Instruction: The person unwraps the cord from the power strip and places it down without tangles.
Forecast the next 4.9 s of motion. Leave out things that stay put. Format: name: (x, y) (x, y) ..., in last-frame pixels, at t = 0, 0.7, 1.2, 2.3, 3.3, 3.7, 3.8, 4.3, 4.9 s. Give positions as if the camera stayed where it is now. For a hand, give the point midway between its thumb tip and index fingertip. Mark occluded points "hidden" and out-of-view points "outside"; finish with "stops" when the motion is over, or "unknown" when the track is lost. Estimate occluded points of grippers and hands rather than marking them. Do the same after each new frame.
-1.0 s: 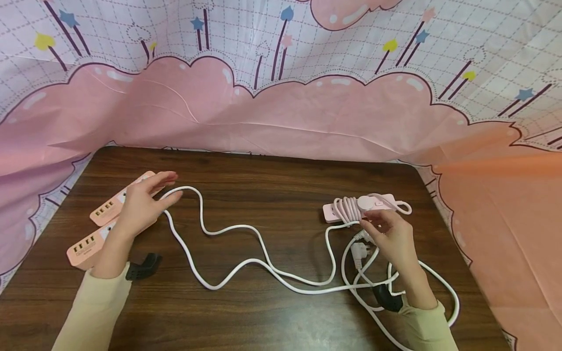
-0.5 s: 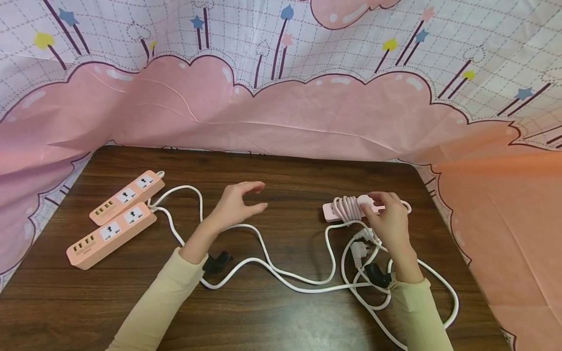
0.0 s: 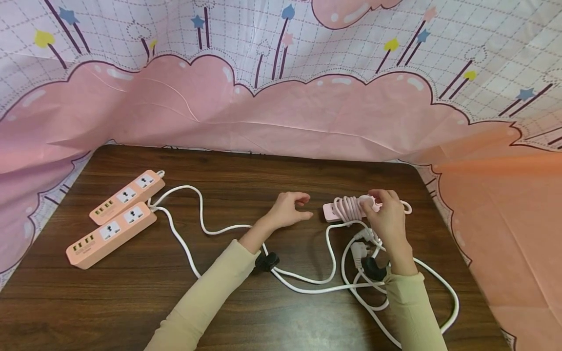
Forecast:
pink power strip with cord: (358, 208) (358, 208) (358, 208) (335, 187) (356, 179) (349, 175) (348, 176) (343, 172) (311, 179)
left hand: (314, 205) (336, 212) (337, 213) (323, 195) (346, 193) (339, 190) (338, 190) (334, 184) (300, 188)
right hand: (368, 198) (367, 199) (368, 199) (362, 186) (373, 185) (352, 224) (348, 228) (340, 229) (347, 191)

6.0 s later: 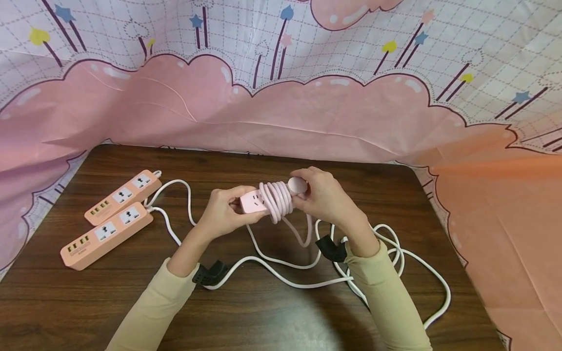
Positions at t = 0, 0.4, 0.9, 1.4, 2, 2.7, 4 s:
pink power strip with cord: (281, 197) (279, 203) (274, 190) (254, 179) (258, 193) (235, 175) (242, 173)
left hand: (266, 204) (264, 209) (254, 199) (231, 189) (235, 199) (214, 184) (218, 183)
right hand: (298, 188) (296, 198) (293, 201) (331, 194) (388, 149) (397, 216) (368, 260)

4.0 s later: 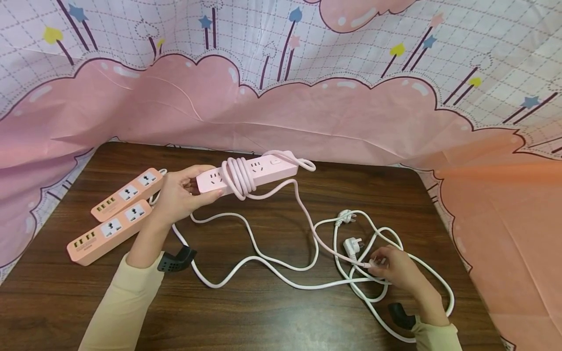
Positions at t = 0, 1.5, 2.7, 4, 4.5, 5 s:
pink power strip with cord: (248, 173) (258, 180) (268, 203) (244, 182) (235, 167) (247, 171)
left hand: (224, 182) (233, 188) (242, 204) (221, 189) (211, 176) (221, 179)
right hand: (372, 263) (297, 202) (343, 174) (415, 188) (390, 253) (380, 263)

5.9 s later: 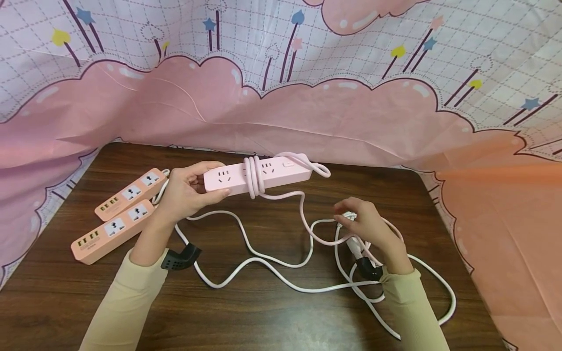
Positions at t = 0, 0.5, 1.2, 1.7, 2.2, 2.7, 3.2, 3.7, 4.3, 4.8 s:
pink power strip with cord: (258, 174) (259, 175) (258, 184) (248, 174) (252, 191) (237, 166) (224, 172) (227, 162) (237, 164) (246, 171)
left hand: (231, 181) (231, 182) (231, 188) (220, 181) (226, 193) (212, 175) (199, 178) (201, 171) (209, 173) (215, 177)
right hand: (337, 214) (301, 198) (348, 172) (337, 193) (392, 156) (399, 213) (395, 199) (364, 235) (318, 233) (271, 202)

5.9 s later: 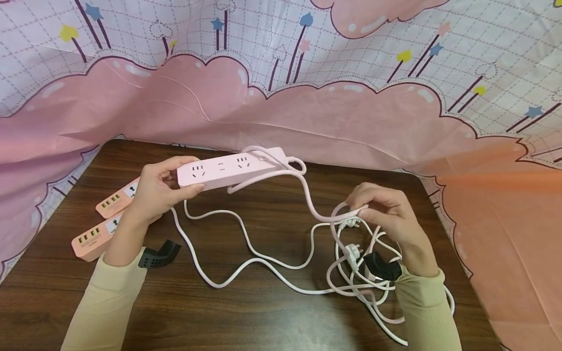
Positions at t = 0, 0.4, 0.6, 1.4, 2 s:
pink power strip with cord: (233, 168) (219, 176) (213, 187) (177, 183) hidden
left hand: (207, 177) (193, 182) (188, 190) (161, 190) unknown
right hand: (354, 209) (361, 192) (379, 188) (400, 204) unknown

